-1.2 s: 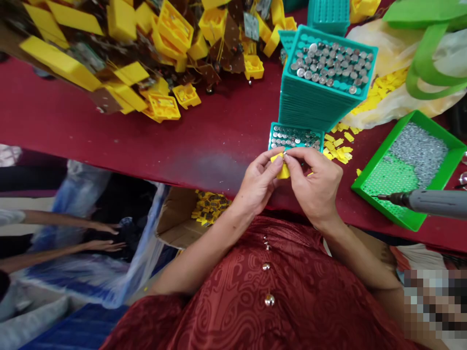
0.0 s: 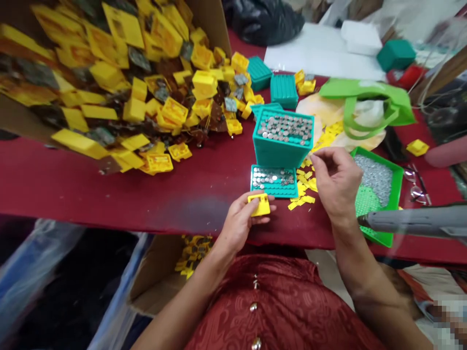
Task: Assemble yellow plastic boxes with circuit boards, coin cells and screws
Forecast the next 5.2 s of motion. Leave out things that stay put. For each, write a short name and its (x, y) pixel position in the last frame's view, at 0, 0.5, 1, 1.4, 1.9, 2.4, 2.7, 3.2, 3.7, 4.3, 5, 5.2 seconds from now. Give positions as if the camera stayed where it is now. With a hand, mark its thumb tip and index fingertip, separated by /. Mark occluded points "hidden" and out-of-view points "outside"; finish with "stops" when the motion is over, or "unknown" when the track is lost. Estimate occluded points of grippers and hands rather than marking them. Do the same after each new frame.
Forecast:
yellow plastic box: (259, 204) (257, 200) (257, 199) (265, 200) (267, 200) (269, 199) (272, 204) (270, 208) (274, 212) (276, 214) (278, 215) (281, 213)
left hand: (268, 194)/(264, 192) (266, 191)/(261, 190) (265, 192)/(260, 188) (275, 200)/(267, 187) (279, 204)/(271, 190) (274, 205)/(271, 188) (276, 211)/(276, 194) (277, 206)/(276, 197) (275, 206)/(280, 202) (279, 209)/(281, 202) (278, 212)/(281, 200) (282, 220)/(279, 198)
right hand: (313, 154)/(311, 156) (304, 140)/(296, 141) (305, 140)/(298, 144) (277, 191)/(275, 193) (272, 197)/(272, 202) (274, 200)/(275, 204) (271, 206)/(282, 199) (281, 201)/(291, 195) (286, 207)/(284, 212) (287, 211)/(282, 216) (292, 217)/(287, 220) (282, 224)/(280, 213)

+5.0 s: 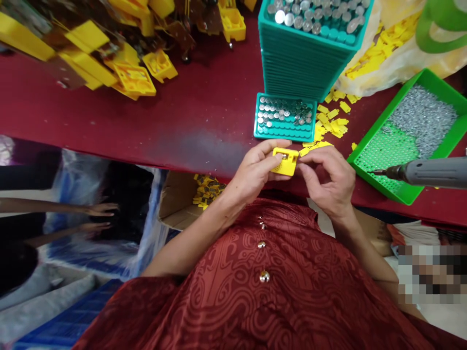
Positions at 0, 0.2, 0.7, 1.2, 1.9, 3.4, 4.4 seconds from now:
yellow plastic box: (285, 161) (289, 158) (290, 158) (285, 152) (289, 157) (298, 164) (285, 157)
left hand: (285, 157)/(290, 145) (289, 166)/(289, 141) (298, 167)/(292, 145) (292, 150)/(293, 143) (292, 156)/(291, 143) (311, 171)/(306, 153) (287, 152)/(288, 144)
right hand: (302, 164)/(295, 166) (289, 170)/(287, 157) (290, 169)/(285, 157) (295, 169)/(300, 151) (292, 170)/(296, 158) (296, 159)/(300, 158) (289, 171)/(299, 153)

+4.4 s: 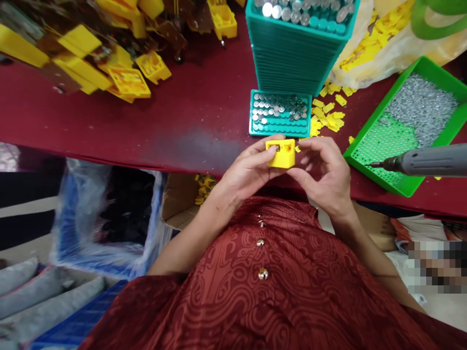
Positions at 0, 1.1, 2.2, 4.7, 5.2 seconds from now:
yellow plastic box: (281, 153) (287, 162) (290, 160) hidden outside
left hand: (282, 148)/(283, 140) (294, 156)/(290, 148) (300, 159)/(294, 147) (275, 156)/(269, 152) (218, 96)/(225, 92)
right hand: (284, 167)/(294, 149) (301, 153)/(299, 158) (296, 168)/(301, 152) unknown

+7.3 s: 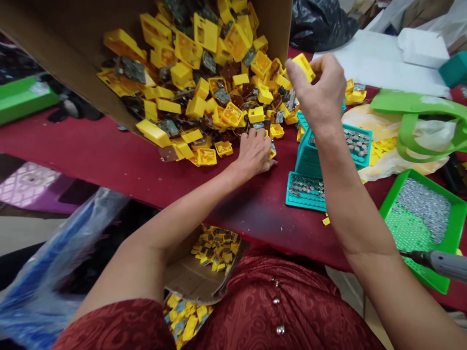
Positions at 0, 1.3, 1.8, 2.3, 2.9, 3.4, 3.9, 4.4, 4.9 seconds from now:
yellow plastic box with wires: (302, 68) (286, 180) (293, 255) (297, 236) (293, 243) (303, 245) (313, 243) (316, 246) (318, 249)
small wired circuit board: hidden (303, 185) (312, 248) (305, 225) (309, 222) (308, 225) (324, 227) (324, 227) (327, 232)
yellow plastic box: (271, 151) (284, 151) stops
left hand: (273, 162)/(268, 146) (296, 171)/(296, 181) (295, 235)/(308, 254) (289, 221)/(312, 231) (293, 221)/(306, 225) (306, 225)/(314, 236) (314, 230)/(319, 233) (322, 239)/(319, 232) (326, 242)/(324, 236)
right hand: (282, 68)/(305, 79) (281, 208)/(282, 195) (326, 228)/(321, 231) (327, 239)/(323, 230) (327, 236)/(324, 229) (331, 235)/(325, 233) (324, 248)/(320, 248) (318, 248)/(316, 250) (321, 251)/(318, 261)

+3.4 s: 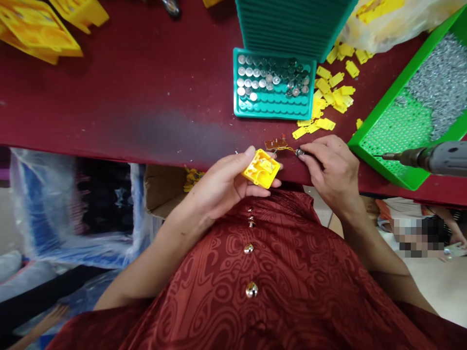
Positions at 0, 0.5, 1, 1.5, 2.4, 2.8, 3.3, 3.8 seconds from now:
yellow plastic box with wires: (261, 168) (273, 164) (276, 167) (279, 170) (278, 166) (280, 183) (269, 185) (256, 168)
small wired circuit board: (276, 144) (289, 141) (291, 142) (295, 147) (299, 142) (313, 155) (294, 150) (276, 168)
left hand: (263, 141)/(279, 156) (274, 147)/(284, 150) (282, 155)/(284, 148) (287, 159)/(289, 153) (298, 172)/(287, 151) (299, 189)/(298, 166) (284, 193)/(287, 167) (270, 166)/(268, 151)
right hand: (304, 152)/(298, 151) (288, 168)/(281, 168) (282, 170)/(279, 172) (285, 172)/(282, 183) (316, 164)/(309, 151) (307, 157)/(307, 139) (294, 164)/(289, 142) (280, 171)/(271, 173)

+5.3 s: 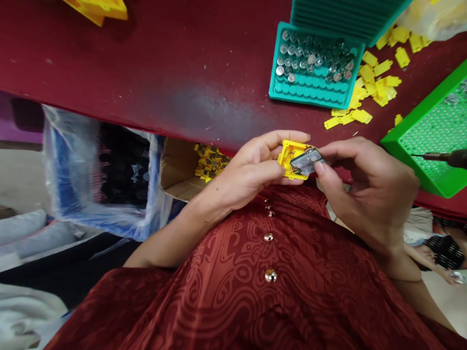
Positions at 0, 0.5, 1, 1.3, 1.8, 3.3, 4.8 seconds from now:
yellow plastic box with wires: (294, 159) (300, 159) (301, 156) (303, 156) (304, 159) (314, 165) (315, 173)
small wired circuit board: (306, 161) (308, 163) (307, 158) (305, 160) (306, 160) (316, 167) (315, 175)
left hand: (302, 172)/(308, 140) (314, 181)/(311, 144) (309, 177)/(310, 140) (311, 177)/(313, 141) (316, 159)/(312, 140) (326, 162)/(320, 151) (325, 175)/(320, 157)
right hand: (317, 162)/(312, 160) (321, 166)/(311, 164) (322, 158)/(306, 154) (318, 155)/(305, 152) (321, 153)/(314, 150) (329, 158)/(323, 166) (323, 171)/(315, 173)

